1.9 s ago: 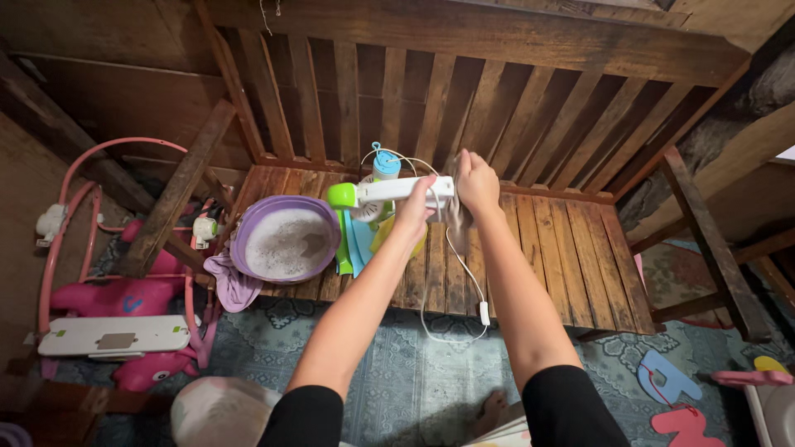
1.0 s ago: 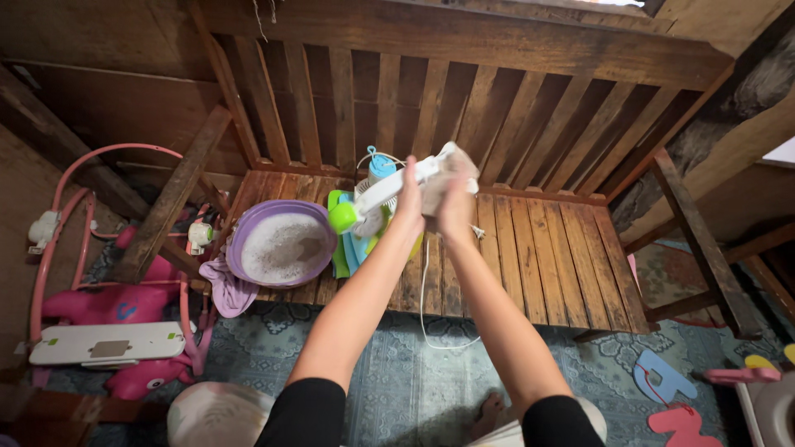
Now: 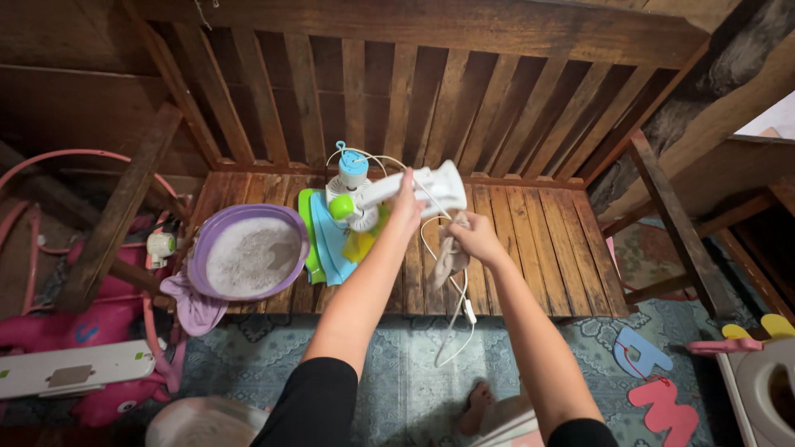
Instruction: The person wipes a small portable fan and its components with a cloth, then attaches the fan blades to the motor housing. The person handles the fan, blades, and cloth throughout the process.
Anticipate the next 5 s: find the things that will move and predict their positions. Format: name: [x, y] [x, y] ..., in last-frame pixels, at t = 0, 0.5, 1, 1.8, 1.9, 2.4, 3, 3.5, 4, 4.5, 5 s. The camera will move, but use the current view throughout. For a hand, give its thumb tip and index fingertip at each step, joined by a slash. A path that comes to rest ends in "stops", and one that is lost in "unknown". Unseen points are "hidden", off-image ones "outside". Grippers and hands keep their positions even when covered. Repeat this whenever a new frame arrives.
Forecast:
white and green clip fan with cord: [390, 189] [402, 217] [395, 238] [400, 215] [400, 217] [386, 246] [396, 259] [395, 271] [398, 273] [395, 267] [403, 274]
beige rag: [451, 252] [450, 247] [428, 227] [487, 231] [475, 217] [442, 213] [428, 206] [444, 214] [441, 215] [492, 153] [414, 226]
left hand: [410, 170]/[417, 174] [409, 197]/[420, 203] [416, 218]/[420, 231] [404, 170]/[401, 187] [413, 166]/[413, 187] [381, 132]/[377, 155] [403, 129]/[397, 156] [417, 154]/[400, 164] [442, 160]/[425, 172] [419, 149]/[404, 165] [406, 147]/[400, 162]
right hand: [450, 226]/[448, 227] [455, 221]/[452, 225] [426, 206]/[426, 209] [483, 207]/[481, 211] [471, 190]/[475, 195] [437, 193]/[437, 194] [424, 183]/[424, 182] [434, 192]/[438, 190] [428, 189]/[427, 176] [524, 135]/[503, 118] [403, 195]/[404, 170]

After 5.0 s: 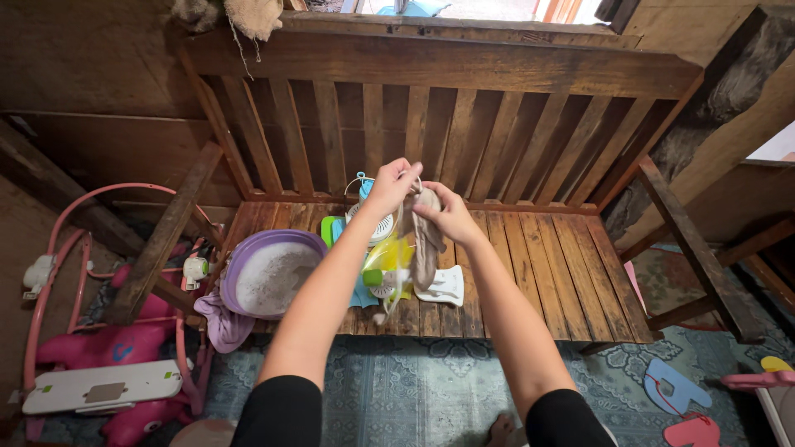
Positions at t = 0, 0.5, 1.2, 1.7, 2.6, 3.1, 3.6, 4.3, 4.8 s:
beige rag: [426, 236] [444, 235] [432, 221] [439, 227] [491, 229] [426, 197] [474, 249] [444, 225] [418, 205]
left hand: [418, 166]/[413, 180] [425, 184]/[417, 198] [421, 168]/[420, 182] [416, 164]/[410, 176] [367, 159]/[369, 171] [420, 139]/[416, 165] [330, 119]/[335, 151] [433, 139]/[434, 139] [391, 124]/[397, 129]
right hand: [416, 207]/[417, 186] [442, 180]/[439, 187] [444, 164]/[427, 181] [416, 186]/[419, 202] [527, 197]/[507, 202] [424, 160]/[417, 176] [469, 214]/[467, 235] [436, 136]/[442, 124] [411, 177]/[410, 179]

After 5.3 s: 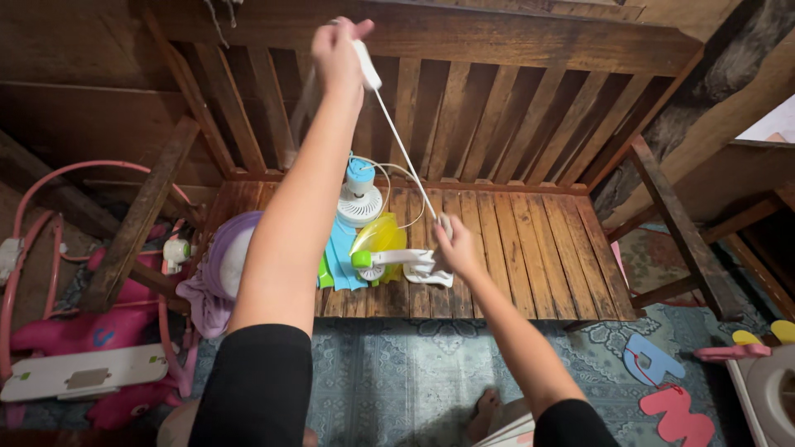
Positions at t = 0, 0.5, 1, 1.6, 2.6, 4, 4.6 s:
white and green clip fan with cord: [400, 257] [410, 257] [407, 256] [403, 263] [445, 220] [441, 223] [438, 228]
beige rag: [443, 238] [450, 213] [451, 195] [433, 199] [454, 200] [467, 293] [442, 192]
left hand: [346, 20]/[356, 30] [459, 133]/[465, 138] [452, 115]/[443, 137] [459, 161]/[447, 178] [453, 243]/[439, 233] [453, 233]/[443, 218] [434, 198]/[433, 199]
right hand: [436, 225]/[435, 222] [462, 180]/[452, 181] [447, 175]/[446, 173] [440, 185]/[441, 184] [485, 192]/[485, 194] [485, 272]/[485, 271] [450, 194]/[454, 185]

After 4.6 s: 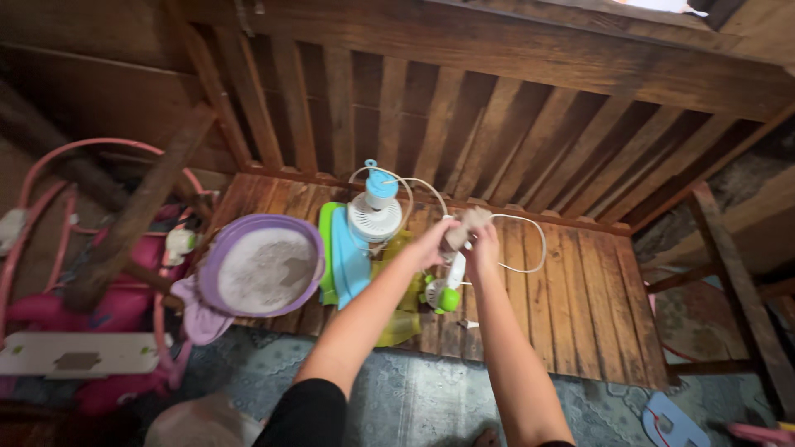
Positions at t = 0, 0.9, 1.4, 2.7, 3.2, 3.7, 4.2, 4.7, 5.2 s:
beige rag: [466, 227] [283, 248] [274, 267] stops
lilac cloth: [201, 317] [201, 317] [201, 317] [193, 295] [127, 254] [384, 246] [445, 262] [461, 248] [452, 240]
translucent yellow fan blade: [397, 328] [397, 328] [395, 326] [398, 306] stops
left hand: [456, 231]/[455, 230] [294, 250]/[294, 233] [399, 333]/[398, 319] [205, 298]/[178, 301] [168, 208]/[155, 197] [307, 194]/[313, 184] [373, 204]/[378, 211] [401, 219]/[415, 214] [374, 203]/[375, 212]
right hand: [474, 228]/[480, 219] [333, 268]/[333, 247] [446, 298]/[453, 276] [319, 267]/[309, 256] [287, 246]/[286, 224] [448, 245]/[449, 241] [529, 237]/[521, 233] [523, 220]/[512, 210] [532, 234]/[527, 228]

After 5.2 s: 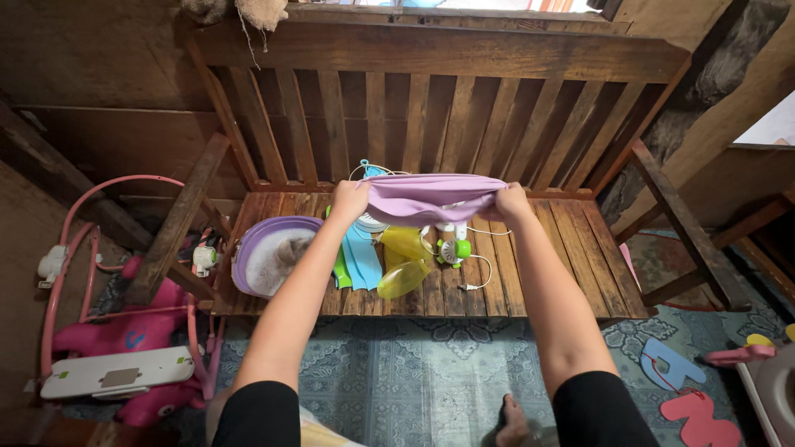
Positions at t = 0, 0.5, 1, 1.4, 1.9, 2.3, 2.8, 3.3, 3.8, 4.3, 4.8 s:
lilac cloth: [432, 199] [425, 217] [433, 213] [434, 243] [440, 222] [432, 232] [455, 228] [494, 226] [469, 219] [451, 199] [441, 205]
translucent yellow fan blade: [402, 278] [402, 278] [402, 278] [402, 278] [402, 278] [402, 278] [402, 278] [406, 279] [411, 225] [409, 220] [444, 182]
left hand: [367, 182]/[369, 191] [353, 180]/[358, 185] [360, 175]/[373, 176] [368, 228]/[367, 206] [375, 204]/[373, 190] [434, 212]/[438, 214] [439, 237]/[443, 224] [387, 285]/[381, 274] [396, 229]/[398, 223] [422, 224]/[431, 210] [422, 222]/[428, 214]
right hand: [496, 190]/[493, 187] [499, 180]/[492, 177] [514, 173]/[502, 173] [483, 230]/[476, 199] [503, 210]/[508, 206] [452, 198]/[439, 210] [470, 211]/[452, 207] [526, 209]/[494, 202] [477, 208]/[476, 201] [439, 206]/[453, 187] [431, 210]/[449, 188]

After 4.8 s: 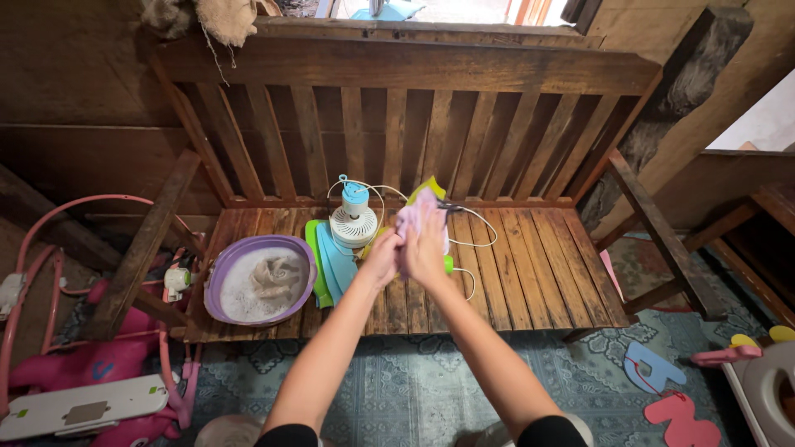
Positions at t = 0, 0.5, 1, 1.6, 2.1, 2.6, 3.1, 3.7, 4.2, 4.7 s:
lilac cloth: [422, 221] [437, 206] [439, 198] [429, 256] [443, 255] [452, 222] [448, 193] [433, 209] [457, 219] [453, 189]
translucent yellow fan blade: [425, 196] [414, 210] [414, 216] [415, 224] [438, 211] [411, 192] [415, 209] [403, 224] [427, 213] [410, 216]
left hand: [404, 237]/[411, 228] [403, 235]/[415, 217] [410, 236]/[421, 215] [391, 198]/[390, 189] [398, 214]/[405, 216] [385, 210]/[388, 208] [409, 227]/[419, 229] [406, 238]/[416, 234] [391, 229]/[396, 202] [387, 222]/[396, 216]
right hand: [413, 226]/[430, 203] [420, 211]/[442, 187] [435, 201]/[443, 191] [444, 228]/[432, 226] [462, 209]/[438, 212] [464, 206]/[462, 197] [429, 197]/[434, 185] [416, 214]/[415, 206] [458, 208]/[447, 198] [431, 199]/[445, 189]

